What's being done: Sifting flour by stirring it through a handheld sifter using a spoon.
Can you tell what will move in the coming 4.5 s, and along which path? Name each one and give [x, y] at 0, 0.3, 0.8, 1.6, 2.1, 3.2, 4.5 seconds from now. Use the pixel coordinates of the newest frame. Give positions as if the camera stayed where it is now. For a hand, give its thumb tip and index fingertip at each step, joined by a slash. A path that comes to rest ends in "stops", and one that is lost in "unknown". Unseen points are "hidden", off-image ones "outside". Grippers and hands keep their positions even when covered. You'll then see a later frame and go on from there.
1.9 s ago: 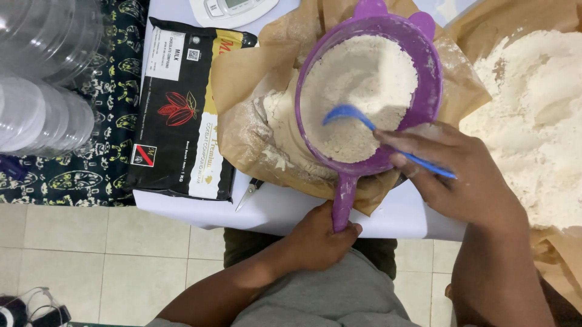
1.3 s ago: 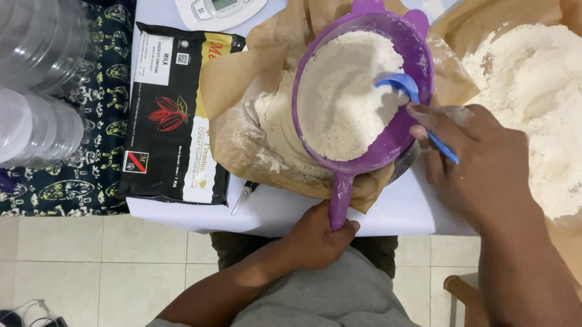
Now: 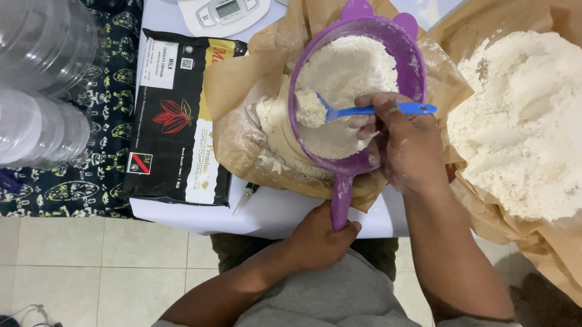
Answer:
blue plastic spoon: [361, 111] [361, 120] [361, 138] [377, 117] [381, 108] [392, 95] [335, 110]
left hand: [356, 224]/[342, 231] [356, 225]/[339, 247] [359, 226]/[342, 244] [360, 227]/[344, 243] [360, 227]/[344, 247] [359, 226]/[342, 249] [354, 222]/[341, 228]
right hand: [381, 96]/[358, 103] [430, 105]/[391, 111] [425, 139]/[405, 139] [437, 129]/[424, 125] [440, 120]/[426, 112] [418, 106]/[405, 96] [338, 107]/[342, 104]

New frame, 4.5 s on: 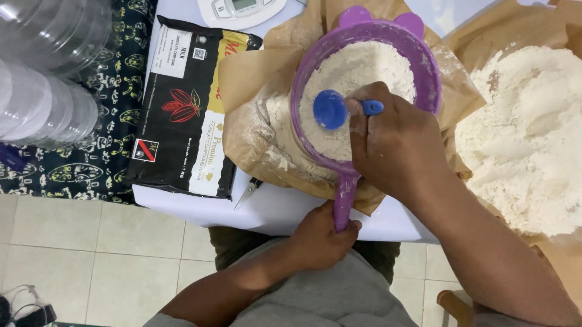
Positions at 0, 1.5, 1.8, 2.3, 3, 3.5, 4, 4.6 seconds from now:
blue plastic spoon: [348, 108] [378, 127] [398, 108] [397, 109] [375, 143] [380, 94] [368, 128] [388, 143]
left hand: [356, 222]/[343, 228] [358, 224]/[343, 229] [358, 223]/[341, 230] [358, 224]/[344, 228] [355, 219]/[350, 225] [355, 226]/[348, 225] [353, 227]/[353, 215] [352, 229]/[348, 227]
right hand: [353, 106]/[355, 102] [396, 144]/[383, 137] [418, 116]/[403, 117] [417, 120]/[403, 113] [397, 149]/[386, 144] [385, 131]/[378, 108] [388, 147]/[377, 132] [416, 160]/[402, 155]

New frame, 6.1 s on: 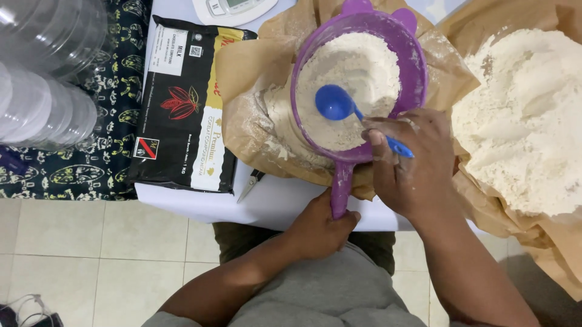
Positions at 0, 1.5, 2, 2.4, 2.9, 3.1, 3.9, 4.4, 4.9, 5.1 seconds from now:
blue plastic spoon: [361, 118] [388, 109] [395, 137] [396, 103] [407, 150] [407, 130] [395, 136] [358, 145] [351, 128] [350, 110]
left hand: [355, 214]/[352, 212] [358, 212]/[350, 213] [360, 213]/[342, 237] [361, 213]/[342, 236] [365, 214]/[342, 239] [366, 215]/[339, 243] [366, 215]/[342, 243] [371, 208]/[351, 244] [367, 207]/[356, 239] [363, 209]/[354, 239]
right hand: [380, 132]/[367, 131] [414, 117]/[404, 111] [424, 144]/[407, 141] [424, 121]/[412, 121] [428, 170]/[413, 175] [425, 151]/[412, 153] [419, 147]/[407, 145] [374, 164]/[366, 154] [369, 142]/[358, 139] [360, 129]/[357, 127]

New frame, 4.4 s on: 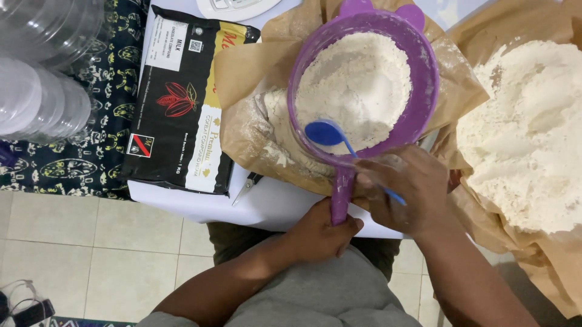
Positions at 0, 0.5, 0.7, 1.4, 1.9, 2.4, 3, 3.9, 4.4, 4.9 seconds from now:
blue plastic spoon: [354, 155] [346, 138] [346, 119] [394, 109] [425, 127] [414, 137] [405, 121] [371, 119] [397, 102] [360, 81]
left hand: [364, 219]/[342, 255] [360, 217]/[347, 251] [356, 219]/[345, 250] [354, 223]/[337, 242] [355, 222]/[336, 246] [356, 221]/[337, 246] [356, 223]/[337, 249] [354, 221]/[338, 246] [352, 222]/[337, 245] [351, 221]/[339, 239]
right hand: [369, 176]/[361, 165] [365, 155]/[354, 150] [356, 139]/[353, 136] [414, 121]/[403, 116] [452, 145]/[441, 135] [434, 143]/[426, 144] [426, 131]/[416, 129] [393, 119]/[381, 121] [418, 107]/[404, 114] [361, 115]/[357, 96]

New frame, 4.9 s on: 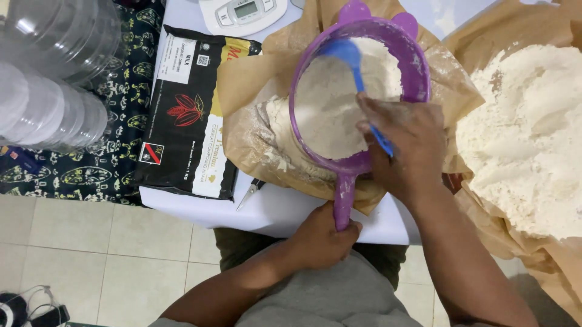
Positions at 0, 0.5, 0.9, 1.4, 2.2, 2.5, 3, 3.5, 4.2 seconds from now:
blue plastic spoon: [361, 91] [415, 96] [390, 115] [403, 96] [372, 117] [411, 97] [388, 93] [390, 100] [394, 105]
left hand: [356, 227]/[344, 244] [359, 226]/[345, 248] [360, 226]/[344, 247] [362, 226]/[345, 248] [358, 224]/[356, 240] [357, 226]/[352, 231] [357, 226]/[348, 232] [358, 227]/[349, 231] [358, 224]/[343, 241]
right hand: [363, 124]/[358, 106] [416, 127]/[408, 110] [409, 131]/[399, 119] [408, 127]/[403, 106] [387, 135]/[379, 115] [421, 111]/[414, 93] [406, 106]/[391, 94] [401, 109]/[395, 110] [414, 109]/[401, 107]

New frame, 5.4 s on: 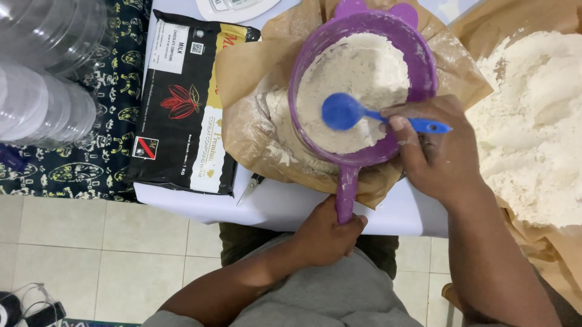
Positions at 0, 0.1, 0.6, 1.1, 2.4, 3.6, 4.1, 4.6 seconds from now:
blue plastic spoon: [380, 117] [398, 106] [409, 103] [368, 137] [395, 87] [398, 131] [413, 126] [402, 143]
left hand: [362, 219]/[348, 237] [363, 219]/[350, 234] [362, 217]/[351, 232] [362, 216]/[354, 218] [363, 218]/[348, 230] [360, 220]/[352, 225] [357, 221]/[349, 224] [358, 220]/[349, 233]
right hand: [402, 118]/[390, 118] [414, 111]/[400, 111] [428, 109]/[413, 107] [380, 146]/[370, 140] [410, 103]/[401, 97] [418, 148]/[407, 133] [428, 140]/[423, 132] [438, 129]/[416, 136]

